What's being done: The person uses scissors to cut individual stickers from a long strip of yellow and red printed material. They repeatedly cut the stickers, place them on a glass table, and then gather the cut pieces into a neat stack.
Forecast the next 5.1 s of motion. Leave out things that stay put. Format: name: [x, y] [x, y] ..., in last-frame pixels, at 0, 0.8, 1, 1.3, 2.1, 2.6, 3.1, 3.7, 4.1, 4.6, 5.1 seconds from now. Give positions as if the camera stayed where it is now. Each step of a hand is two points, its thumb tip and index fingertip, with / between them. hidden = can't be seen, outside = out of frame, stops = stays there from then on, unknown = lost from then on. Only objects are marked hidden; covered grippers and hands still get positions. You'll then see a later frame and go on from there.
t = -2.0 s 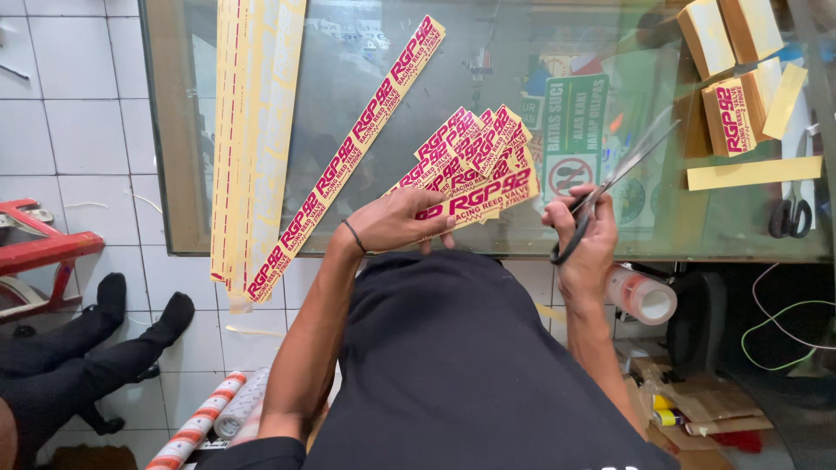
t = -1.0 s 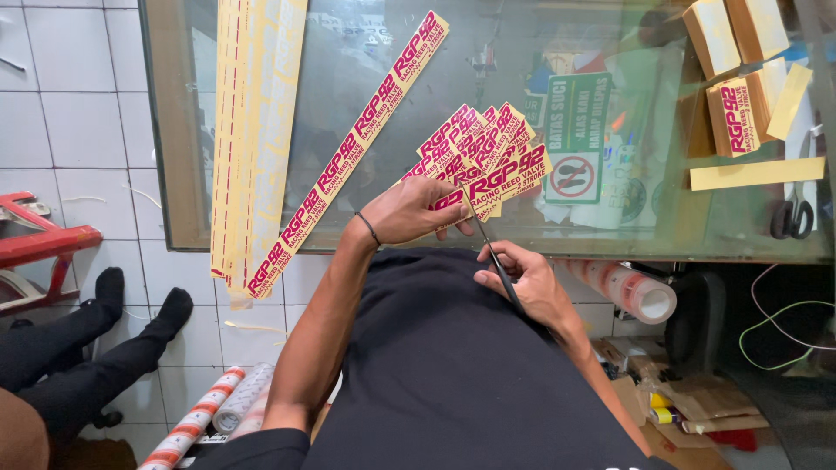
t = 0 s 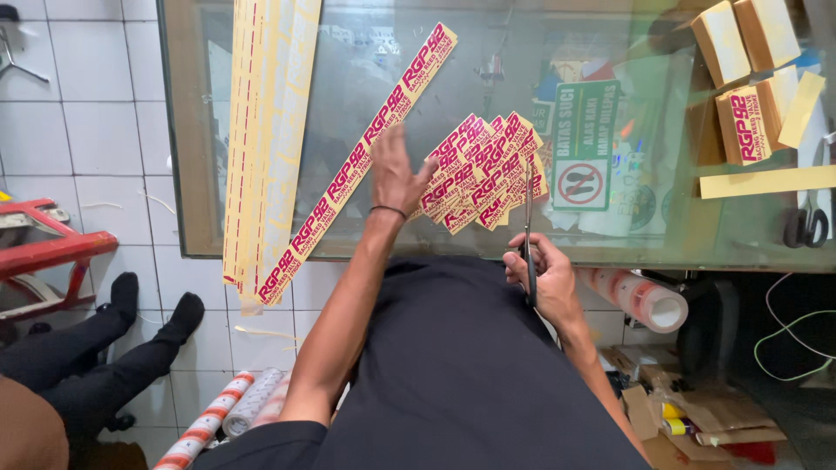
black-handled scissors: [528, 230] [520, 236] [510, 237] [504, 236] [503, 234] [498, 236] [496, 245] [495, 244] [494, 243] [511, 230] [608, 194]
long yellow and red sticker strip: [357, 163] [349, 148] [345, 136] [340, 137] [349, 136] [419, 182] [429, 204] [427, 207] [427, 206] [392, 235] [435, 211]
left hand: [435, 159]/[402, 125] [367, 138]/[359, 135] [349, 125]/[352, 120] [345, 130]/[344, 108] [364, 111]/[352, 123] [444, 165]/[454, 166] [472, 198]/[472, 208] [472, 197]/[475, 207] [472, 196]/[474, 208] [477, 219]/[480, 225] [460, 214]/[466, 225]
right hand: [505, 254]/[509, 244] [498, 254]/[502, 243] [489, 254]/[493, 242] [486, 257]/[490, 243] [484, 254]/[489, 239] [484, 272]/[481, 247] [483, 276]/[485, 253] [484, 273]/[484, 253] [482, 268]/[484, 254] [483, 252]/[493, 227] [565, 210]/[579, 198]

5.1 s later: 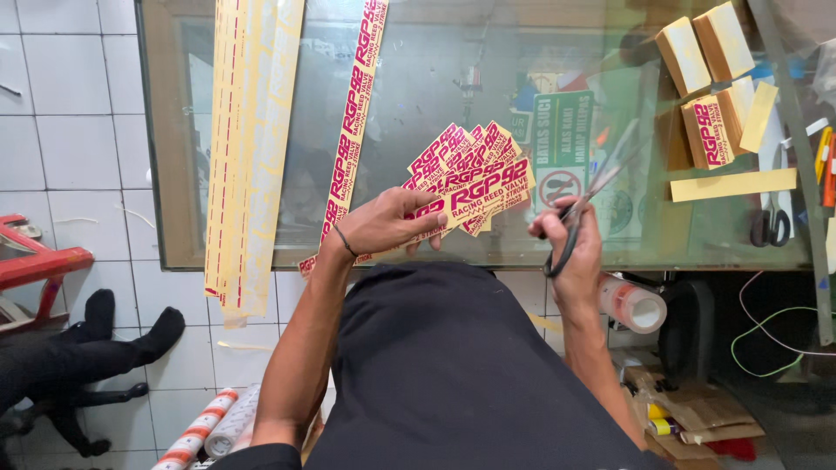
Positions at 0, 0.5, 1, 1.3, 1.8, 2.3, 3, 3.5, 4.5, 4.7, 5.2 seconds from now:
black-handled scissors: [585, 198] [481, 262] [479, 259] [478, 256] [507, 218] [548, 234] [480, 257] [478, 257] [504, 255] [478, 257] [476, 256]
long yellow and red sticker strip: [418, 214] [425, 210] [423, 210] [421, 210] [396, 240] [438, 208] [446, 208] [442, 207] [451, 196] [455, 198] [452, 203]
left hand: [443, 219]/[450, 230] [454, 216]/[456, 227] [449, 215]/[461, 218] [451, 215]/[461, 220] [463, 246]/[464, 251] [446, 223]/[453, 228] [462, 217]/[459, 235] [458, 219]/[454, 237] [453, 207]/[451, 218] [456, 209]/[448, 228] [454, 215]/[452, 237]
right hand: [545, 214]/[558, 203] [470, 288]/[469, 265] [470, 282]/[470, 265] [466, 280]/[468, 268] [468, 246]/[485, 216] [509, 256]/[523, 235] [470, 286]/[472, 266] [466, 284]/[468, 270] [484, 281]/[488, 254] [466, 288]/[466, 261] [469, 285]/[468, 265]

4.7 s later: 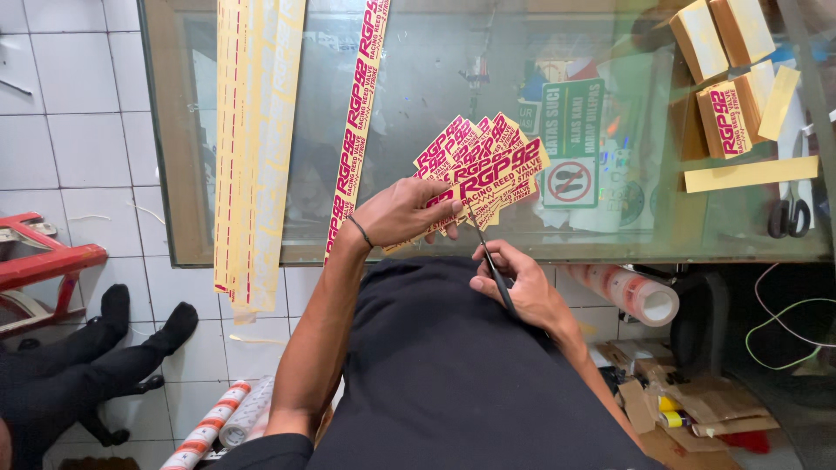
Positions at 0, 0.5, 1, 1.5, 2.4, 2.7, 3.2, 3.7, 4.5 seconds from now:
black-handled scissors: [486, 251] [484, 250] [486, 249] [548, 216] outside outside [474, 176] [486, 156] [488, 240]
long yellow and red sticker strip: [357, 124] [357, 124] [357, 124] [357, 124] [339, 182] [337, 181] [329, 183] hidden hidden
left hand: [462, 202]/[454, 222] [460, 209]/[459, 232] [464, 211]/[462, 232] [436, 184]/[396, 135] [364, 166]/[344, 155] [363, 168]/[345, 156] [365, 174]/[354, 157] [425, 248]/[434, 236] [431, 179]/[444, 171]
right hand: [473, 283]/[473, 255] [477, 280]/[476, 259] [476, 277]/[478, 264] [522, 229]/[525, 222] outside outside [453, 195]/[452, 187] [443, 182]/[459, 168] [472, 271]/[470, 238]

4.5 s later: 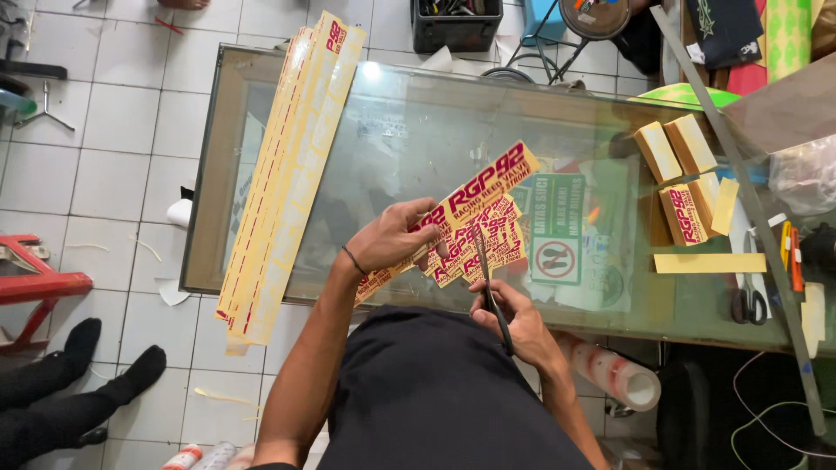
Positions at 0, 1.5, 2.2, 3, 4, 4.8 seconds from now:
black-handled scissors: [487, 287] [476, 289] [558, 228] [479, 300] [509, 245] [484, 300]
long yellow and red sticker strip: [431, 222] [452, 199] [471, 211] [500, 172] [466, 217] [510, 184]
left hand: [446, 225]/[456, 222] [460, 246]/[461, 254] [459, 277]/[462, 284] [460, 261]/[461, 278] [468, 287]/[470, 272] [470, 262]/[470, 279]
right hand: [472, 313]/[471, 286] [461, 311]/[466, 300] [521, 238]/[539, 226] [467, 322]/[469, 304] [478, 264]/[491, 245] [472, 326]/[474, 306]

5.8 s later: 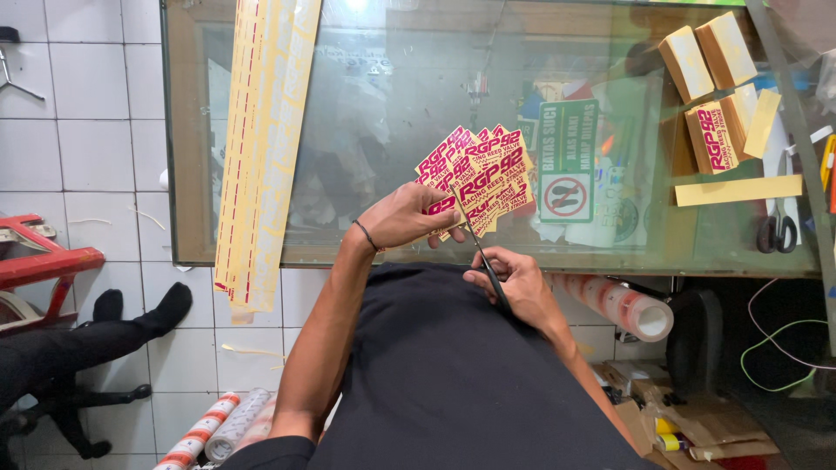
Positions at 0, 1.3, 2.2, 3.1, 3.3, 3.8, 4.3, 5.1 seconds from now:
black-handled scissors: [479, 251] [482, 253] [480, 249] [568, 200] [571, 165] [536, 169] [579, 165] [579, 165]
long yellow and red sticker strip: [439, 205] [461, 204] [461, 198] hidden hidden hidden hidden hidden
pile of cut stickers: [478, 180] [478, 180] [478, 180] [478, 180] [478, 180] [478, 180] [486, 162] [470, 151]
left hand: [461, 215]/[468, 234] [464, 220]/[469, 241] [467, 216]/[469, 237] [459, 220]/[424, 163] [457, 223]/[434, 175] [451, 220]/[428, 177] [456, 228]/[440, 179] [456, 211]/[451, 194]
right hand: [468, 278]/[472, 267] [470, 284]/[473, 262] [471, 277]/[475, 264] [554, 227]/[578, 228] [549, 207]/[581, 181] [517, 180]/[553, 174] [500, 211]/[491, 127] [492, 194]/[471, 168]

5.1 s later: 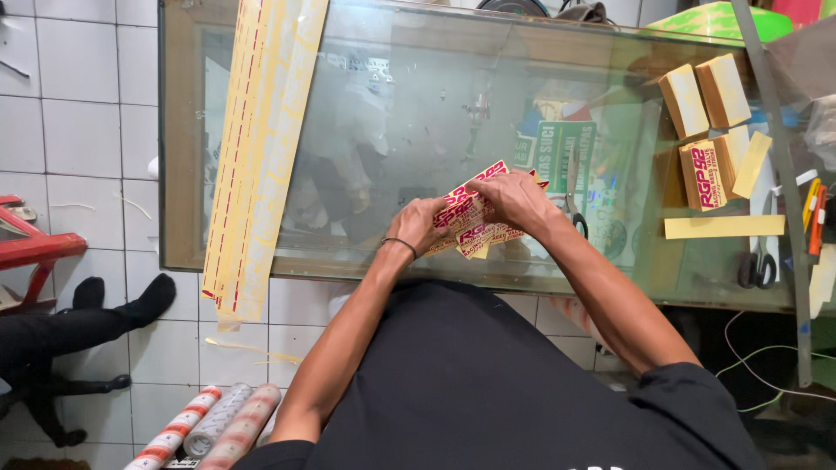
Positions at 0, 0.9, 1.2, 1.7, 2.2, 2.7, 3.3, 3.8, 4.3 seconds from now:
left hand: [452, 230]/[448, 212] [432, 222]/[434, 214] [419, 219]/[421, 205] [407, 211]/[416, 201] [416, 204]/[422, 198] [405, 198]/[417, 194] [404, 203]/[419, 190] [409, 197]/[419, 193] [399, 202]/[410, 187]
right hand: [488, 215]/[470, 188] [491, 219]/[491, 212] [492, 215]/[491, 197] [501, 213]/[495, 198] [512, 208]/[503, 198] [536, 201]/[531, 193] [473, 216]/[475, 200] [469, 197]/[468, 196] [479, 203]/[479, 174]

